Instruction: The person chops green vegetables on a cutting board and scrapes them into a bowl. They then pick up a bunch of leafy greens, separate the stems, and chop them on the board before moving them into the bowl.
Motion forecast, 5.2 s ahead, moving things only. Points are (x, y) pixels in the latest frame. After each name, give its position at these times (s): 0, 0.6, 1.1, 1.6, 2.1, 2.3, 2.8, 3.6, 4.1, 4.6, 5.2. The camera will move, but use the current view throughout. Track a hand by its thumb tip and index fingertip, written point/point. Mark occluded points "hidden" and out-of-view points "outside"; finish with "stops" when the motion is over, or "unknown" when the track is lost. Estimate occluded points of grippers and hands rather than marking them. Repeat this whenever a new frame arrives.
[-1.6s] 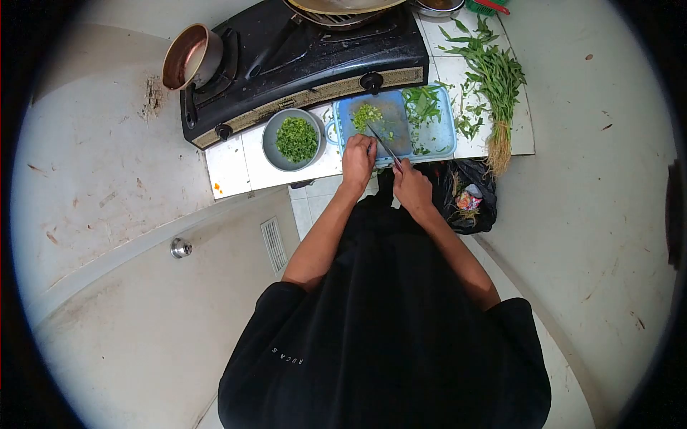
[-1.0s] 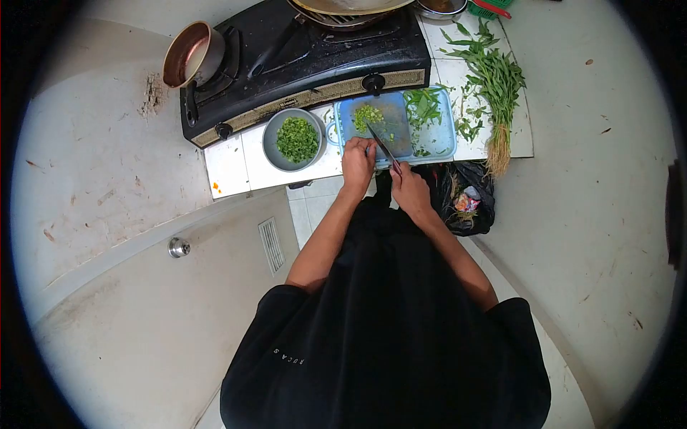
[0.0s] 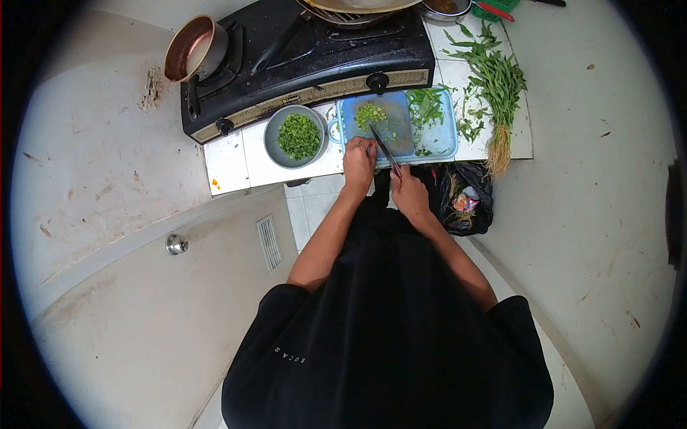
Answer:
kitchen knife with reddish handle: (386, 151) (385, 146) (381, 145) (387, 156) (390, 139) (414, 142) (393, 130) (388, 122) (397, 125) (448, 147) (454, 137)
left hand: (375, 143)/(373, 140) (374, 143)/(374, 140) (374, 144)/(374, 140) (374, 145)/(373, 141) (373, 142)/(374, 137) (364, 139)/(364, 133) (358, 145)/(358, 140) (358, 142)/(356, 140) (368, 130)/(364, 129) (425, 102)/(418, 102) (417, 94)/(420, 99)
right hand: (393, 173)/(400, 171) (394, 169)/(401, 167) (391, 163)/(398, 157) (394, 175)/(400, 170) (394, 162)/(402, 160) (410, 161)/(418, 164) (395, 153)/(403, 152) (407, 125)/(406, 119) (411, 134)/(413, 130) (452, 167)/(454, 163) (456, 154)/(458, 155)

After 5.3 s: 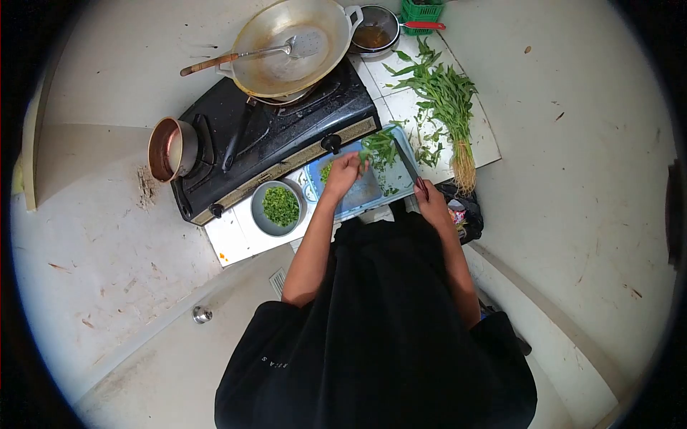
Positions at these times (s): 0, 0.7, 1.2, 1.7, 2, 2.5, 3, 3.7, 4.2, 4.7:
kitchen knife with reddish handle: (411, 168) (414, 171) (418, 176) (421, 178) (423, 181) (428, 187) (422, 184) (406, 181) (386, 187) (378, 193)
small handful of leafy green sprigs: (364, 159) (356, 174) (384, 146) (388, 143) (392, 147) (394, 145) (386, 144) (358, 171) (354, 179) (354, 182)
left hand: (361, 154)/(368, 159) (364, 174)/(358, 168) (384, 148)/(383, 142) (388, 137)/(386, 134) (394, 142)/(387, 142) (397, 145)/(388, 142) (388, 139)/(385, 139) (355, 166)/(355, 159) (350, 180)/(351, 175) (355, 186)/(354, 183)
right hand: (415, 185)/(419, 183) (419, 187)/(422, 186) (421, 191)/(424, 189) (424, 192)/(427, 190) (425, 195)/(428, 192) (429, 200)/(433, 196) (426, 198)/(430, 195) (412, 195)/(415, 191) (400, 204)/(402, 199) (390, 208)/(394, 203)

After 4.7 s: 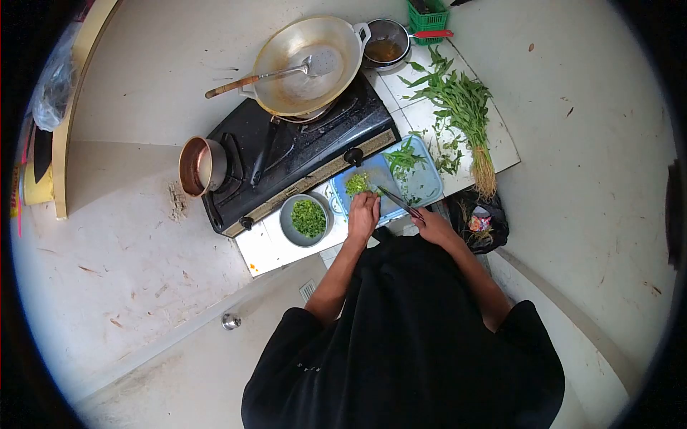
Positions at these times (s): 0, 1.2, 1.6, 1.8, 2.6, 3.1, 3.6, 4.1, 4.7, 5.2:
kitchen knife with reddish handle: (400, 203) (403, 206) (402, 207) (401, 207) (412, 200) (418, 195) stops
right hand: (412, 217)/(416, 212) (416, 221)/(421, 218) (414, 222)/(419, 218) (414, 222)/(419, 219) (422, 216)/(425, 209) (427, 212)/(430, 203) stops

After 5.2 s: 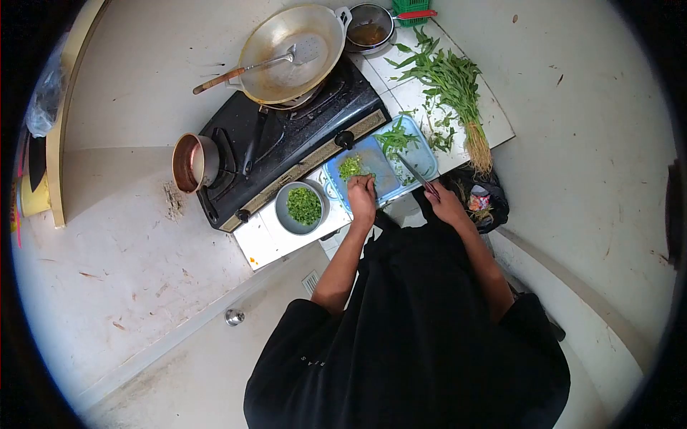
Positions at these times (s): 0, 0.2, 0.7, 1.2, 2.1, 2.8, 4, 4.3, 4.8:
kitchen knife with reddish handle: (416, 175) (415, 176) (379, 192) (367, 174) (369, 184) (364, 183) (363, 189) (363, 188) (361, 180)
small handful of leafy green sprigs: (370, 178) (367, 175) (347, 194) stops
left hand: (371, 177)/(370, 173) (373, 178)/(370, 174) (347, 192)/(345, 192) (348, 186)/(344, 183) stops
right hand: (426, 191)/(429, 183) (426, 193)/(428, 187) (395, 196)/(397, 191) (383, 179)/(385, 172) (384, 190)/(388, 186) (381, 192)/(385, 187) (377, 199)/(384, 196) (377, 198)/(383, 195) (376, 191)/(382, 187)

